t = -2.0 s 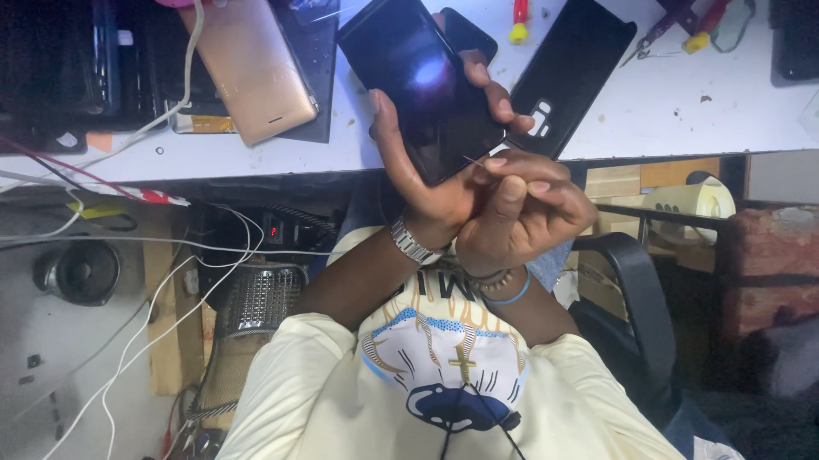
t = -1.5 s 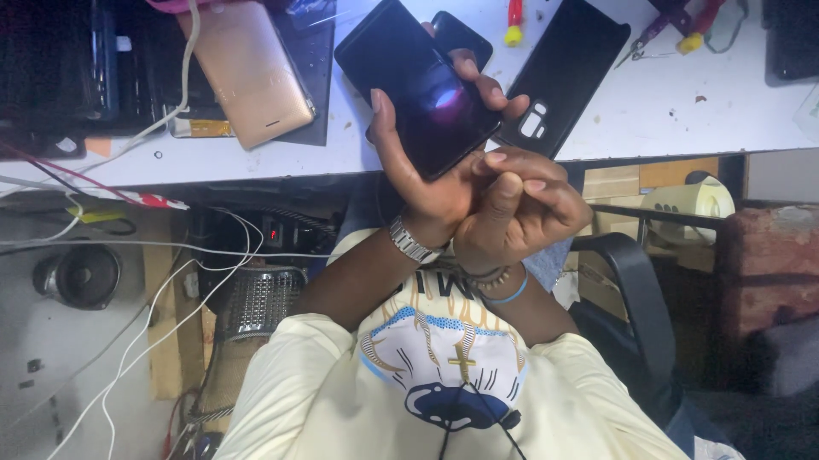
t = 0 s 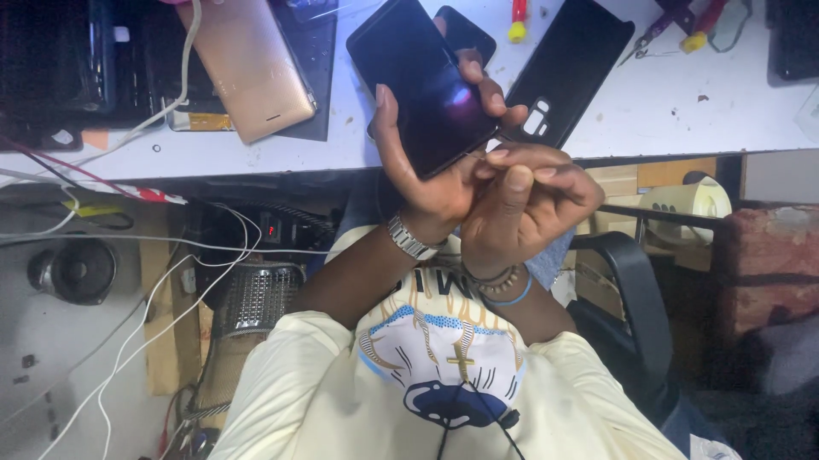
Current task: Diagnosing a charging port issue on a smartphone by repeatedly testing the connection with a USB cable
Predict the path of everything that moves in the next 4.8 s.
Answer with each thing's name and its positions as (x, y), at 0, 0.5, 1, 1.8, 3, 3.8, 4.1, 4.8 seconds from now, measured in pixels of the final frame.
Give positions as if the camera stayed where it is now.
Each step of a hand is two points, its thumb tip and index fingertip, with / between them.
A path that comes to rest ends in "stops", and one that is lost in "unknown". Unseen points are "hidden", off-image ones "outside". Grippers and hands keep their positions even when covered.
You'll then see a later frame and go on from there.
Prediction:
black smartphone: (422, 87) (420, 88) (423, 87) (423, 86) (423, 90) (453, 164) (498, 263) (426, 249)
left hand: (383, 87)/(454, 57) (380, 90)/(460, 67) (383, 92)/(440, 39) (385, 93)/(439, 40) (385, 94)/(463, 66) (437, 181)/(429, 131) (345, 269)/(428, 191) (439, 275)/(465, 210)
right hand: (527, 172)/(544, 177) (518, 172)/(539, 178) (521, 165)/(543, 171) (518, 163)/(537, 169) (525, 168)/(542, 173) (507, 187)/(502, 184) (553, 314)/(556, 347) (452, 264)/(461, 204)

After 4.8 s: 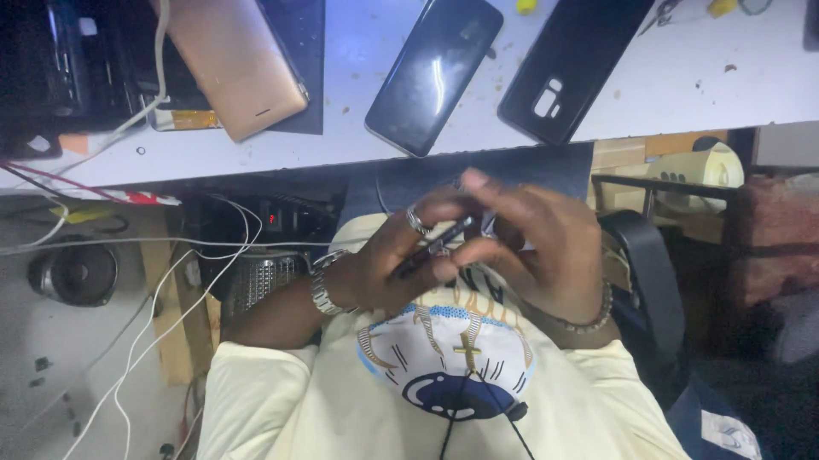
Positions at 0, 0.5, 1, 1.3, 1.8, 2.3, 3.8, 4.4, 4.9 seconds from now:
black smartphone: (435, 248) (416, 219) (410, 222) (397, 224) (404, 230) (407, 236) (402, 231) (403, 236) (399, 237)
light grey USB cable: (314, 244) (476, 231) (481, 236) (470, 237) (450, 224) stops
left hand: (450, 276)/(476, 203) (446, 220)/(430, 156) (434, 219)/(418, 158) (423, 223)/(399, 163) (432, 220)/(394, 180) (436, 217)/(392, 190) (429, 210)/(394, 184) (435, 216)/(397, 186) (428, 217)/(391, 185)
right hand: (463, 262)/(472, 198) (494, 223)/(486, 208) (500, 228)/(501, 212) (495, 224)/(493, 209) (492, 224)/(470, 210) (474, 305)/(480, 268) (392, 279)/(397, 263) (405, 286)/(401, 272) (414, 301)/(408, 277)

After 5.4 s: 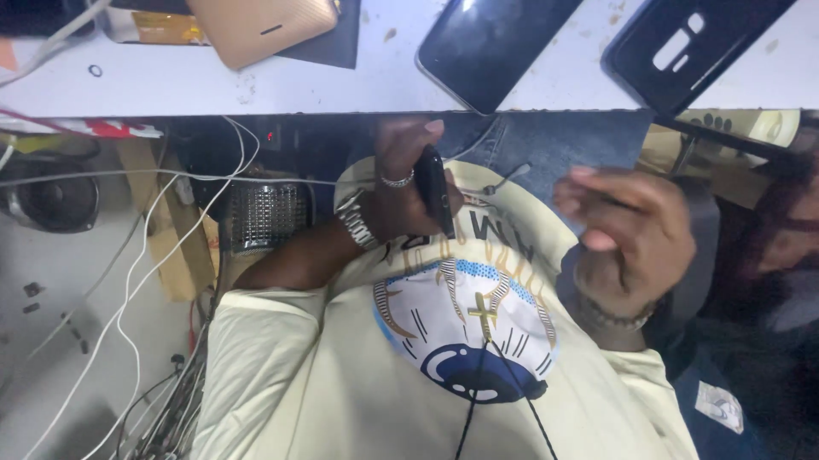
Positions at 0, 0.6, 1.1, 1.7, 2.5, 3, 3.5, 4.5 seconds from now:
black smartphone: (435, 192) (441, 209) (464, 226) (466, 222) (448, 196) (490, 145) (481, 150) (444, 216)
light grey USB cable: (491, 189) (600, 165) (595, 216) (586, 222) (603, 197) (621, 161) (602, 162) (585, 241)
left hand: (452, 180)/(436, 131) (471, 216)/(442, 157) (488, 227)/(473, 179) (494, 223)/(476, 174) (501, 212)/(500, 152) (388, 145)/(399, 131) (399, 156)/(408, 137) (406, 332)/(419, 151)
right hand: (598, 238)/(564, 205) (580, 211)/(581, 213) (531, 240)/(526, 222) (520, 237)/(516, 220) (495, 228)/(496, 198) (542, 162)/(541, 182) (532, 167)/(524, 171) (533, 263)/(490, 195)

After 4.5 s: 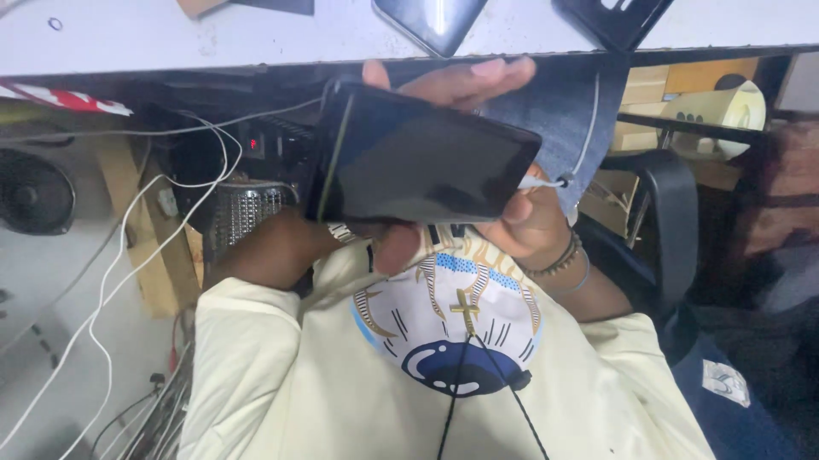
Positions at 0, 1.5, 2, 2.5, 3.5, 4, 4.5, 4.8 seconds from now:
black smartphone: (422, 156) (399, 31) (377, 70) (408, 89) (421, 85) (431, 86) (424, 78) (420, 82)
light grey USB cable: (566, 180) (547, 139) (512, 203) (269, 102) (280, 93) (267, 97) (525, 192) (527, 191)
left hand: (390, 273)/(388, 61) (260, 46)/outside (280, 6)/(445, 110) (330, 25)/(481, 109) (337, 22)/(483, 106) (341, 19)/(499, 104) (322, 11)/(490, 93) (310, 13)/(489, 95)
right hand: (517, 208)/(470, 149) (452, 159)/(452, 177) (577, 156)/(538, 144) (544, 136)/(622, 88) (564, 113)/(630, 106) (583, 87)/(614, 116) (672, 121)/(738, 129) (653, 134)/(703, 136)

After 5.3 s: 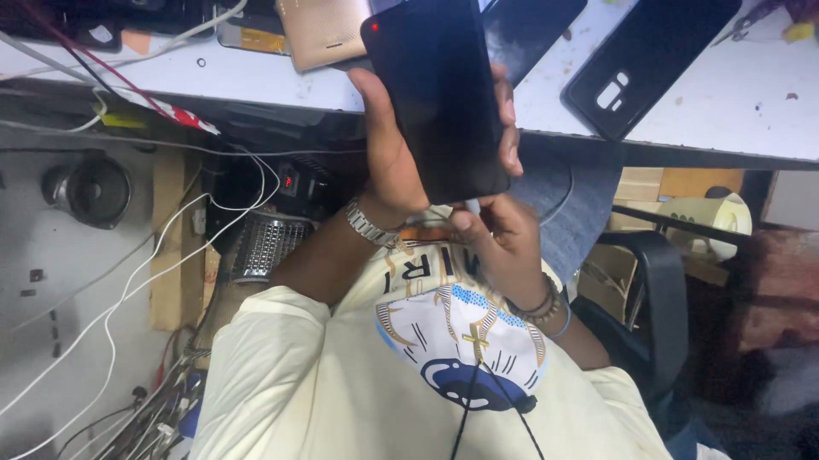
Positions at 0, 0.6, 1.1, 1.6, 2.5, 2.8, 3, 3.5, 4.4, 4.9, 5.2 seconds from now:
left hand: (351, 77)/(504, 73) (366, 78)/(513, 78) (366, 84)/(509, 75) (360, 80)/(501, 72) (365, 88)/(507, 83) (367, 91)/(511, 88) (366, 94)/(511, 92) (365, 94)/(512, 90) (367, 89)/(512, 85) stops
right hand: (462, 215)/(463, 216) (473, 203)/(466, 222) (480, 198)/(464, 208) (475, 200)/(458, 204) stops

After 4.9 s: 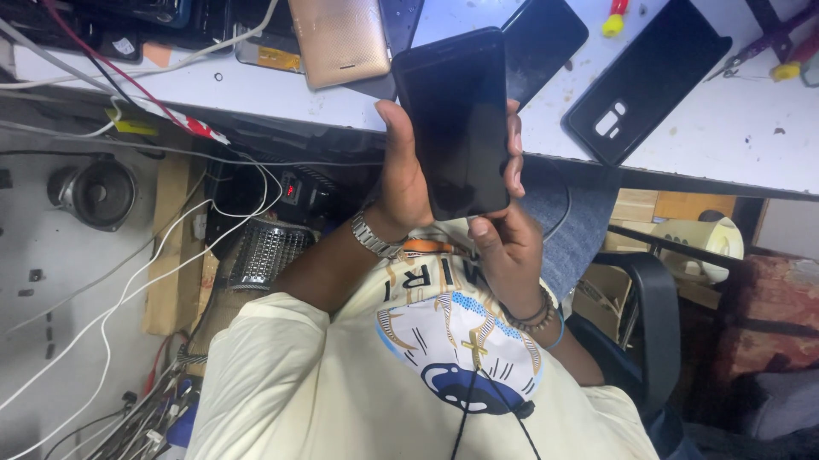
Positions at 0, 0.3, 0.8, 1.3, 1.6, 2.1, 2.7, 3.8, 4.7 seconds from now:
black smartphone: (454, 124) (454, 123) (493, 116) (493, 115) (490, 112) (488, 119) (491, 123) (507, 142) (497, 116)
light grey USB cable: (554, 227) (555, 227) (575, 230) (573, 224) (573, 221) (572, 221) (567, 221) (521, 260) (501, 241)
left hand: (378, 108)/(518, 111) (379, 107)/(516, 109) (413, 92)/(548, 105) (415, 91)/(559, 101) (412, 90)/(557, 104) (406, 104)/(559, 109) (415, 109)/(570, 120) (439, 118)/(555, 130) (437, 78)/(554, 116)
right hand: (478, 221)/(478, 231) (473, 222)/(476, 229) (494, 217)/(494, 233) (500, 217)/(493, 233) (496, 215)/(496, 221) (495, 216)/(482, 229) (494, 217)/(479, 226) (526, 205)/(582, 110) (511, 218)/(506, 209)

